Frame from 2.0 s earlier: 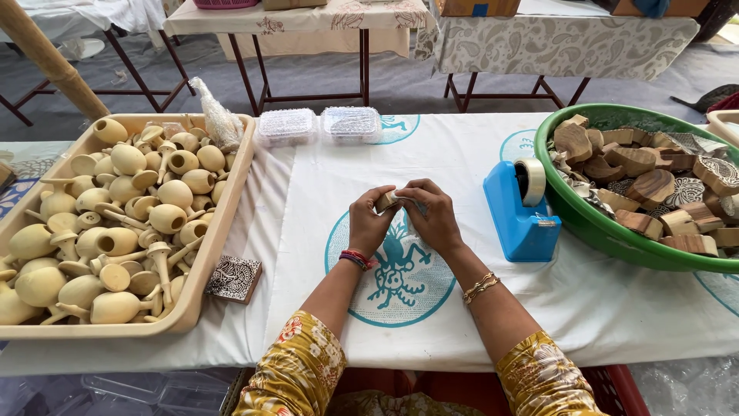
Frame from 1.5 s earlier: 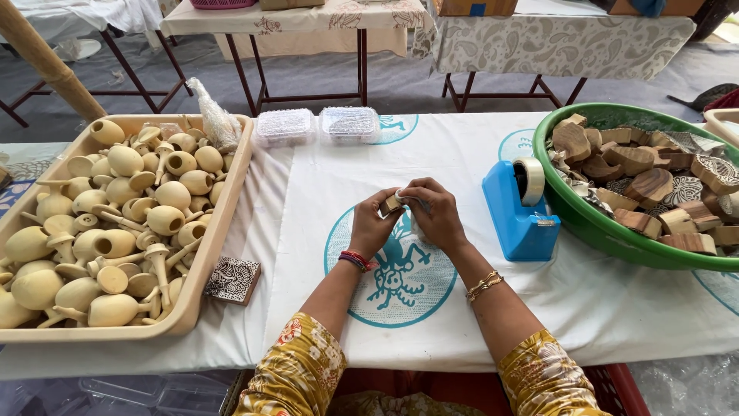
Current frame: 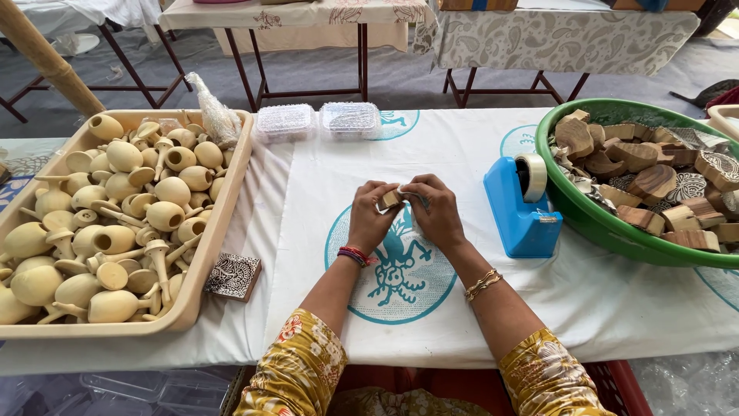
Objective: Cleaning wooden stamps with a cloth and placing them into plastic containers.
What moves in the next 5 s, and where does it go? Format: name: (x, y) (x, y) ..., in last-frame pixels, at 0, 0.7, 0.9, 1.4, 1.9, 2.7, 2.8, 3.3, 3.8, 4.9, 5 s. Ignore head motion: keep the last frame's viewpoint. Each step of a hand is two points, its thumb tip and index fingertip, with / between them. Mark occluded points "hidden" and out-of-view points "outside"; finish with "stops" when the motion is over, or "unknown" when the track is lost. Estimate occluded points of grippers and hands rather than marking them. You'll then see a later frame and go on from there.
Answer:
small grey-white cloth: (410, 198) (409, 200) (415, 200) (414, 198) (419, 211) (417, 207) (417, 210) (418, 207) (414, 206) (407, 214) (408, 214)
left hand: (404, 205)/(398, 185) (402, 205)/(395, 187) (410, 210)/(403, 192) (403, 205)/(400, 187) (405, 205)/(401, 186) (397, 195)/(391, 178) (399, 199)/(394, 181) (390, 185)/(384, 176) (377, 179)/(386, 180) (369, 174)/(381, 179) (374, 177)/(387, 184)

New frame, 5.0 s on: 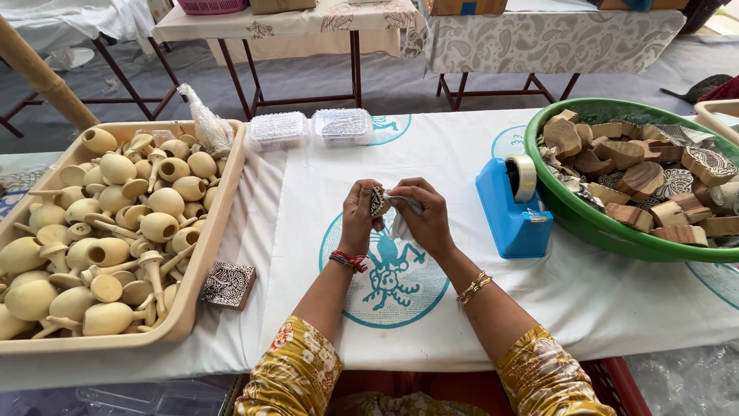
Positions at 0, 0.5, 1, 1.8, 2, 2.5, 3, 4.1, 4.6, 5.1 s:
round carved wooden stamp: (376, 201) (376, 187) (373, 194) (388, 203) (367, 192) (361, 195) (373, 200) (385, 206) (388, 196) (392, 201)
left hand: (366, 182)/(379, 189) (376, 181)/(381, 176) (369, 184)/(376, 177) (389, 193)/(392, 187) (365, 182)/(369, 176) (358, 186)/(363, 180) (369, 189)/(376, 184) (385, 193)/(377, 188) (383, 191)/(380, 183) (393, 198)/(394, 180)
right hand: (391, 201)/(388, 193) (395, 197)/(393, 188) (394, 202)/(392, 193) (405, 191)/(402, 185) (391, 202)/(388, 194) (385, 204)/(381, 195) (391, 198)/(389, 192) (403, 189)/(401, 183) (407, 188)/(406, 181) (410, 188)/(409, 183)

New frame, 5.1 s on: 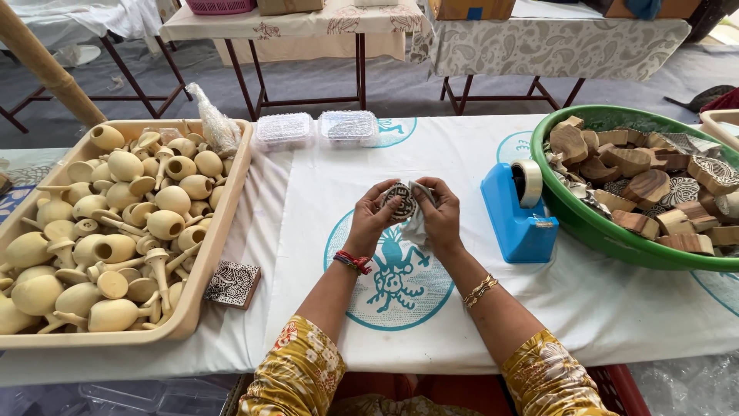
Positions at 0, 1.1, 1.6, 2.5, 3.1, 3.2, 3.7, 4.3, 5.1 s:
round carved wooden stamp: (397, 202) (376, 197) (384, 202) (390, 210) (385, 201) (393, 207) (392, 207) (389, 201) (376, 194)
small grey-white cloth: (416, 217) (401, 218) (406, 215) (412, 209) (408, 212) (414, 207) (414, 214) (412, 210) (401, 221)
left hand: (398, 199)/(400, 182) (367, 183)/(377, 182) (378, 187)/(389, 188) (388, 192)/(395, 198) (385, 186)/(386, 181) (397, 195)/(397, 180) (398, 192)/(396, 192) (387, 183)/(391, 185) (374, 179)/(380, 178)
right hand: (415, 189)/(414, 184) (391, 205)/(390, 196) (397, 201)/(396, 192) (407, 195)/(405, 188) (403, 196)/(402, 189) (409, 192)/(407, 185) (408, 192)/(406, 186) (408, 192)/(407, 186) (398, 200)/(398, 195)

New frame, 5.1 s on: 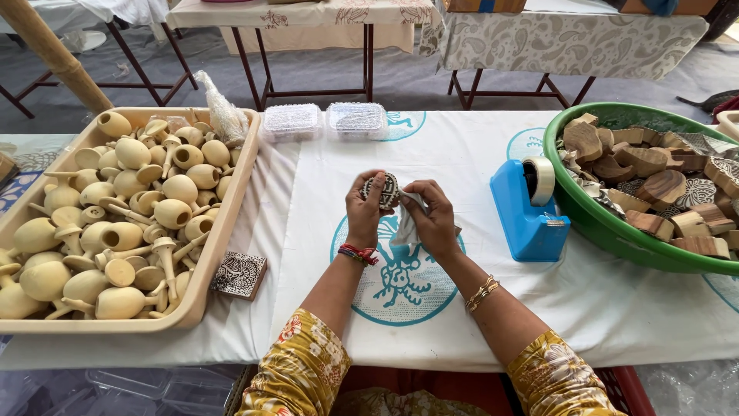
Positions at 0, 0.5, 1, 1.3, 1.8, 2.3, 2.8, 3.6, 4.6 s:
round carved wooden stamp: (381, 191) (378, 189) (383, 193) (384, 197) (386, 198) (394, 200) (388, 199) (392, 200) (401, 204)
left hand: (380, 176)/(385, 175) (375, 174)/(382, 170) (375, 173)/(384, 176) (376, 174)/(387, 181) (376, 176)/(386, 181) (390, 181)/(389, 181) (380, 180)/(391, 182) (386, 179)/(396, 180) (394, 187)/(388, 186)
right hand: (404, 198)/(403, 192) (402, 198)/(400, 191) (399, 201)/(397, 192) (398, 201)/(397, 192) (401, 202)/(399, 193) (415, 187)/(416, 184) (408, 197)/(408, 188) (408, 195)/(410, 190) (415, 187)/(415, 180)

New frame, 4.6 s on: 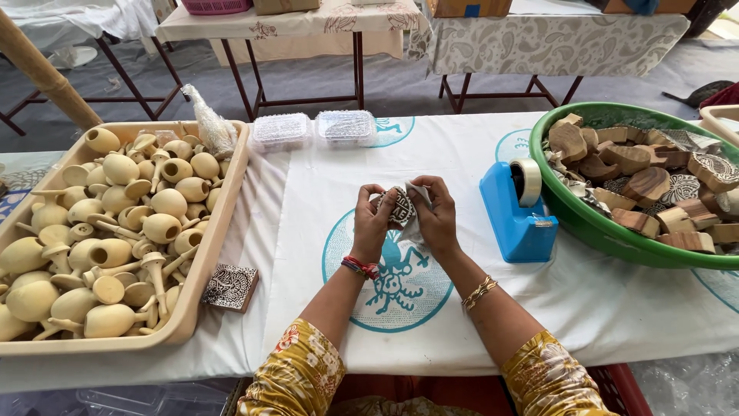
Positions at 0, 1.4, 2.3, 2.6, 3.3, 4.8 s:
round carved wooden stamp: (398, 208) (382, 198) (374, 194) (393, 203) (389, 200) (381, 215)
small grey-white cloth: (415, 215) (405, 219) (397, 225) (413, 215) (408, 214) (442, 228)
finely patterned wooden stamp: (450, 233) (450, 233) (450, 233) hidden hidden (431, 220)
left hand: (391, 191)/(386, 191) (378, 182)/(384, 186) (372, 179)/(377, 182) (394, 189)/(390, 189) (386, 183)/(392, 182) (391, 200)/(369, 197)
right hand: (412, 191)/(412, 184) (403, 198)/(402, 193) (393, 208)/(394, 200) (413, 189)/(414, 185) (408, 193)/(406, 188) (429, 249)/(426, 208)

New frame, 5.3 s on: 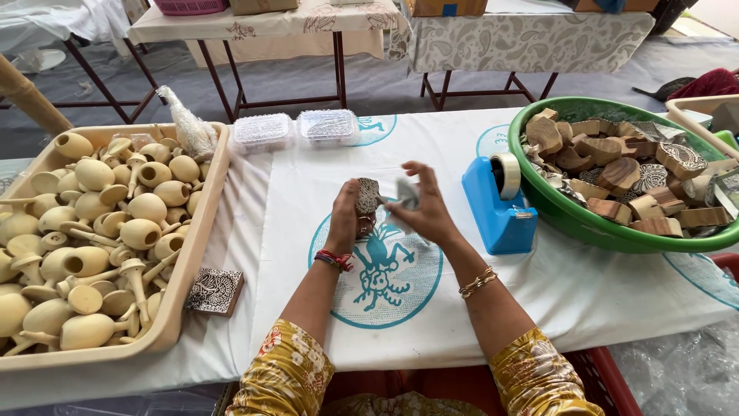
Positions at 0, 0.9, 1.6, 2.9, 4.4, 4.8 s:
small grey-white cloth: (403, 202) (383, 195) (367, 203) (355, 211) (358, 216) (371, 210)
finely patterned wooden stamp: (366, 195) (373, 209) (355, 201) (350, 198) (345, 205) (360, 211)
left hand: (351, 181)/(368, 185) (358, 188)/(378, 196) (331, 184)/(358, 184) (330, 187)/(352, 187) (321, 190)/(347, 190) (345, 190)/(369, 196)
right hand: (381, 213)/(397, 168) (379, 201)/(370, 187) (371, 208)/(365, 194) (359, 219)/(348, 207) (364, 214)/(355, 202) (374, 206)/(363, 193)

